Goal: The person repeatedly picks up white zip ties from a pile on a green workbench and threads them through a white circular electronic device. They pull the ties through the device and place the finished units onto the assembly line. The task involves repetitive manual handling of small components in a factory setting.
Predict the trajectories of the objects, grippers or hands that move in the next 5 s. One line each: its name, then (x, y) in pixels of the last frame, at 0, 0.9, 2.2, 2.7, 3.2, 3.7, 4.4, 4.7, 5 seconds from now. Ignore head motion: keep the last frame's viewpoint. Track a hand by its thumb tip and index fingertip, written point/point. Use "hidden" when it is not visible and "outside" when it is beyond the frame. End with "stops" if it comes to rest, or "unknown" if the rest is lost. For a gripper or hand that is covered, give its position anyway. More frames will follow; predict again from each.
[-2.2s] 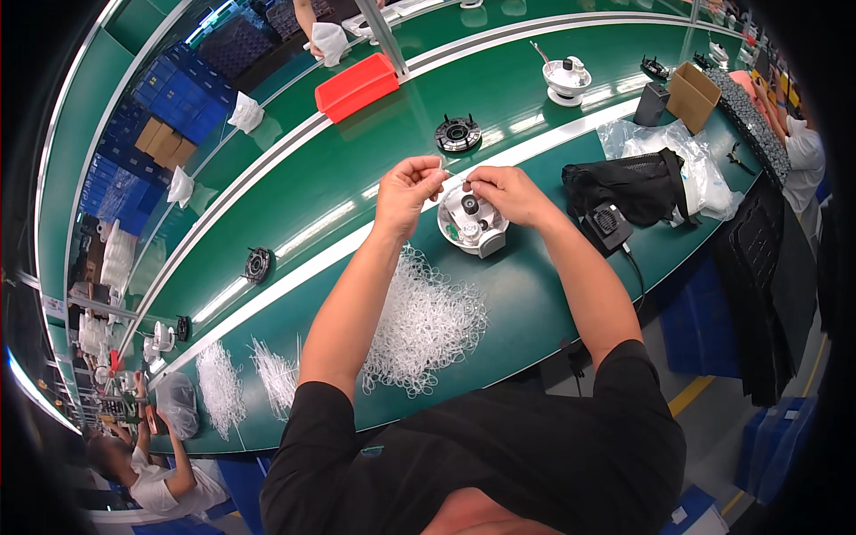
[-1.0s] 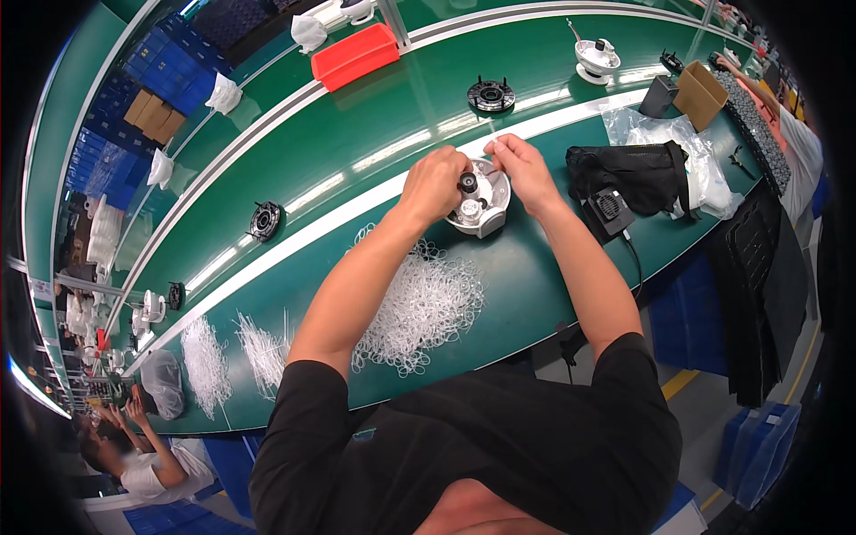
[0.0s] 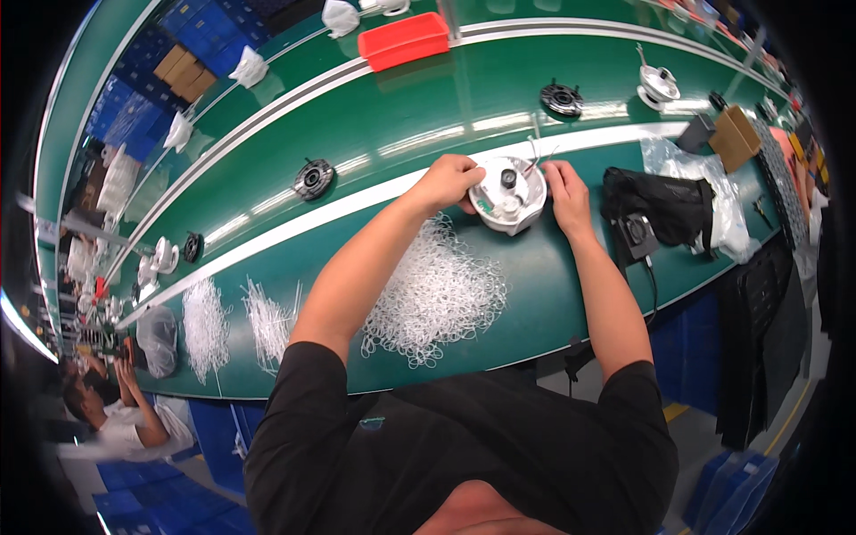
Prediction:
white round device housing: (508, 194) (302, 203) stops
white zip tie: hidden hidden hidden hidden (302, 302) (303, 298) (334, 288) (341, 289) (353, 284)
left hand: (484, 170)/(483, 180) (307, 223)/(304, 227) (309, 314)/(307, 313) (305, 318)/(301, 319) (304, 310)/(302, 311) (288, 292)/(291, 290) (327, 287)/(328, 281) (338, 290)/(340, 283) (356, 292)/(355, 284)
right hand: (549, 169)/(546, 171) (547, 176)/(547, 174) (511, 184)/(509, 177) (489, 202)/(486, 193) (473, 211)/(470, 203) (329, 315)/(323, 296) (344, 288)/(339, 285) (345, 289)/(341, 283) (356, 284)/(354, 276)

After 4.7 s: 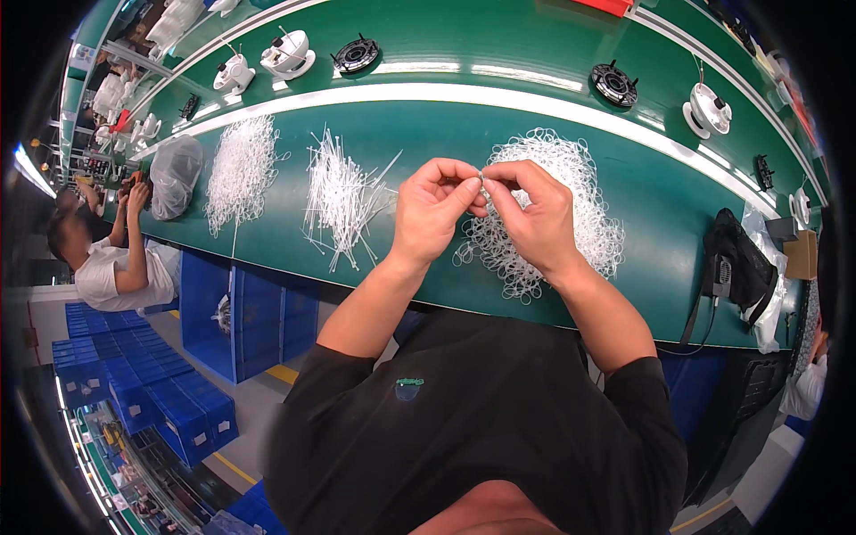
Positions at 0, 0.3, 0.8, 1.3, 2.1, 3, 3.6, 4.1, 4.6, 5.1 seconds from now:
white zip tie: hidden hidden hidden (390, 163) (487, 181) (480, 182) hidden hidden hidden hidden
left hand: (473, 181)/(475, 174) (487, 191)/(488, 182) (382, 189)/(379, 184) (383, 178)/(381, 174) (479, 178)/(476, 171) (471, 180)/(472, 174) (448, 182)/(445, 177) (363, 180)/(362, 180) (370, 174)/(367, 174) (370, 155)/(368, 155)
right hand: (493, 183)/(493, 174) (502, 184)/(506, 174) (559, 176)/(560, 168) (531, 184)/(534, 170) (489, 195)/(489, 191) (494, 187)/(493, 182) (524, 181)/(528, 176) (552, 175)/(557, 169) (540, 176)/(544, 170) (528, 185)/(533, 174)

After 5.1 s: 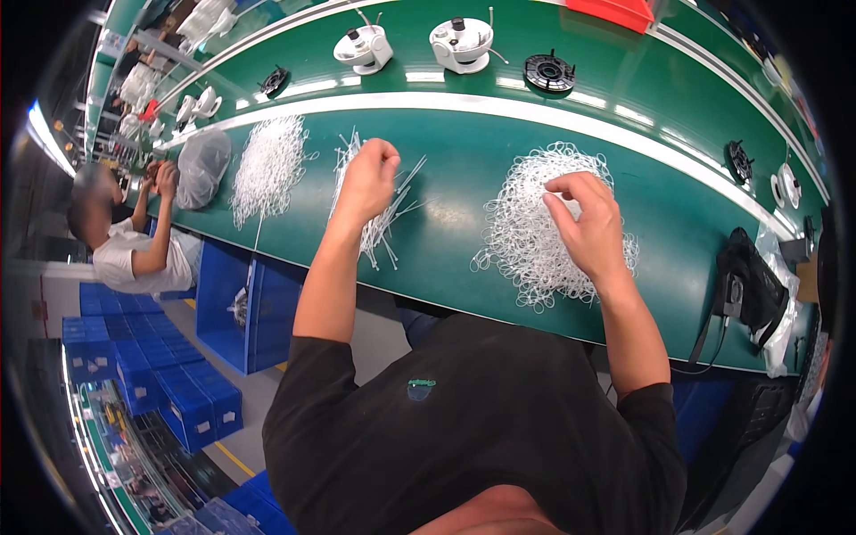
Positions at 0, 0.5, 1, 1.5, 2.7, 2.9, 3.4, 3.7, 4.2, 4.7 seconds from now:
white round device housing: (461, 44) (461, 44) (461, 44) (461, 44) (461, 44) (461, 44) (461, 44) (461, 44) (591, 64) (668, 127)
white zip tie: (396, 166) (509, 181) (521, 180) hidden (528, 184) (532, 184) (564, 187) (598, 189) hidden hidden
left hand: (397, 160)/(395, 160) (497, 178)/(497, 173) (508, 174)/(509, 168) unknown
right hand: (548, 198)/(553, 188) (523, 191)/(524, 179) (536, 187)/(535, 179) unknown

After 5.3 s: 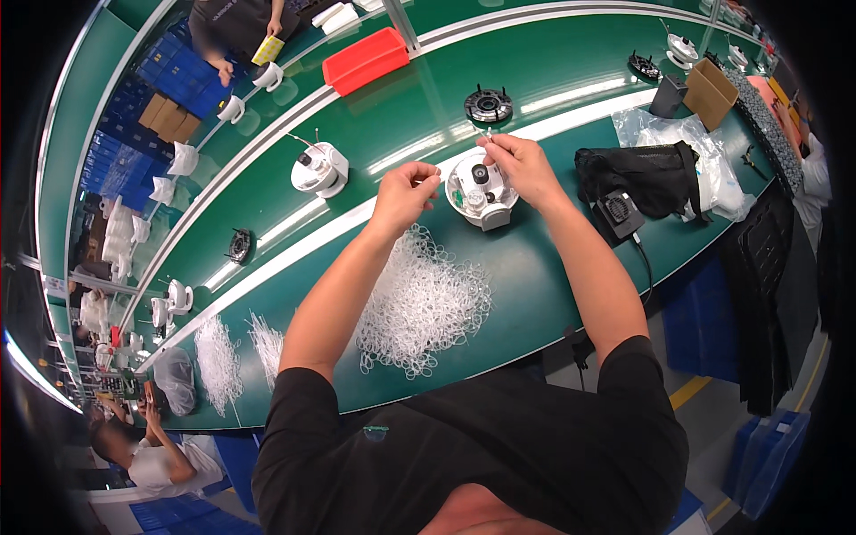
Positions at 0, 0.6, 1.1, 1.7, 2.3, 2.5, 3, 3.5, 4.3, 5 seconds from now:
white round device housing: (481, 189) (473, 191) (473, 190) (473, 189) (468, 173) (463, 103) (493, 89) stops
white round device housing: (320, 169) (320, 169) (320, 169) (320, 169) (320, 169) (320, 169) (400, 126) (494, 213) stops
white zip tie: (440, 175) (462, 143) (467, 150) hidden hidden hidden hidden hidden hidden hidden
left hand: (441, 179)/(441, 176) (456, 147)/(455, 138) (466, 160)/(462, 160) (457, 171)/(460, 166) (374, 140)/(367, 149) (365, 141)/(367, 152) (397, 142)/(401, 135) (471, 208)/(481, 206) (441, 259)/(442, 252) (436, 236)/(435, 232)
right hand: (485, 148)/(480, 145) (474, 154)/(469, 156) (473, 156)/(466, 147) (477, 168)/(479, 160) (499, 153)/(499, 151) (499, 102)/(501, 100) (492, 107)/(500, 99) (495, 151)/(492, 156) (506, 164)/(495, 162) (504, 167)/(497, 168)

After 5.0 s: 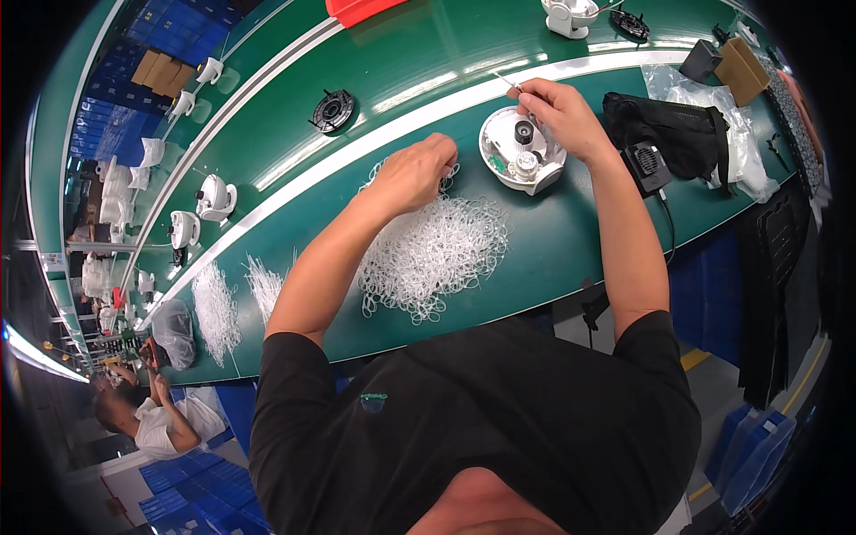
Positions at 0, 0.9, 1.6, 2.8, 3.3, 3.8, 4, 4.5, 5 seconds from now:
white round device housing: (523, 148) (531, 144) (537, 142) (523, 147) (518, 152) (509, 152) (507, 145) (394, 56) (356, 57)
white zip tie: (451, 171) (591, 96) (591, 96) (591, 96) (591, 96) hidden hidden hidden (504, 104)
white zip tie: hidden hidden (490, 80) (514, 113) hidden hidden hidden hidden hidden
left hand: (445, 167)/(444, 163) (482, 191)/(481, 179) (471, 71)/(472, 69) (505, 124)/(507, 118) (497, 128)/(500, 123) (474, 126)/(466, 126) (467, 132)/(473, 142) (379, 76)/(388, 79) (429, 87)/(431, 91)
right hand: (525, 97)/(516, 98) (528, 102)/(518, 100) (521, 102)/(513, 102) (533, 87)/(525, 91) (525, 130)/(523, 122) (566, 84)/(567, 81) (596, 92)/(597, 93) (597, 92)/(599, 94) (520, 106)/(521, 100)

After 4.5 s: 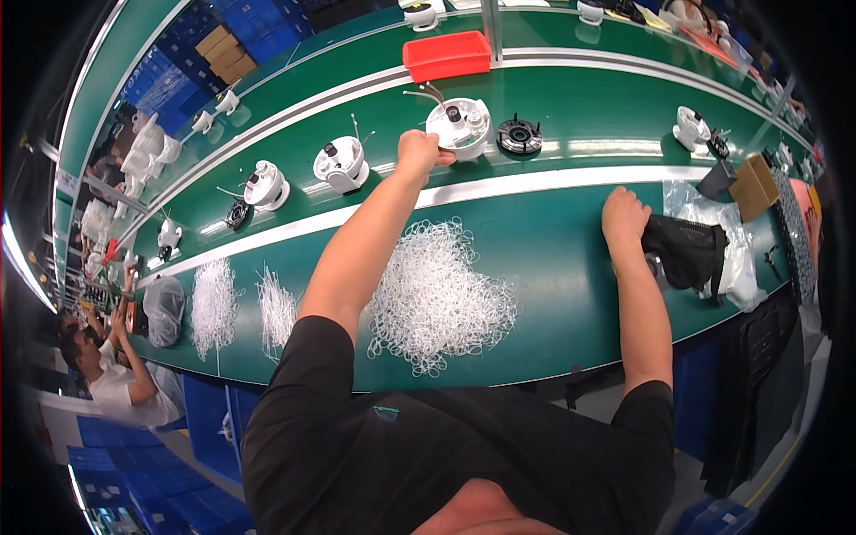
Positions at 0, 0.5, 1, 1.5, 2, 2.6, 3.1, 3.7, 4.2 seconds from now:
white round device housing: (341, 163) (341, 163) (341, 163) (341, 163) (341, 163) (409, 142) (498, 190) (523, 232) (518, 234)
white zip tie: hidden (540, 200) (477, 234) (462, 246) (464, 246) hidden hidden (493, 164) (518, 180)
left hand: (434, 139)/(440, 142) (481, 168)/(480, 170) (473, 239)/(471, 238) (461, 255)/(460, 253) (464, 252)/(462, 251) (385, 134)/(388, 145) (465, 178)/(469, 180) (486, 163)/(488, 158) (512, 186)/(511, 179)
right hand: (619, 198)/(621, 200) (553, 206)/(556, 200) (486, 235)/(488, 227) (472, 245)/(469, 240) (475, 242)/(474, 237) (496, 209)/(499, 200) (530, 167)/(531, 161) (531, 187)/(527, 186) (525, 189)/(522, 189)

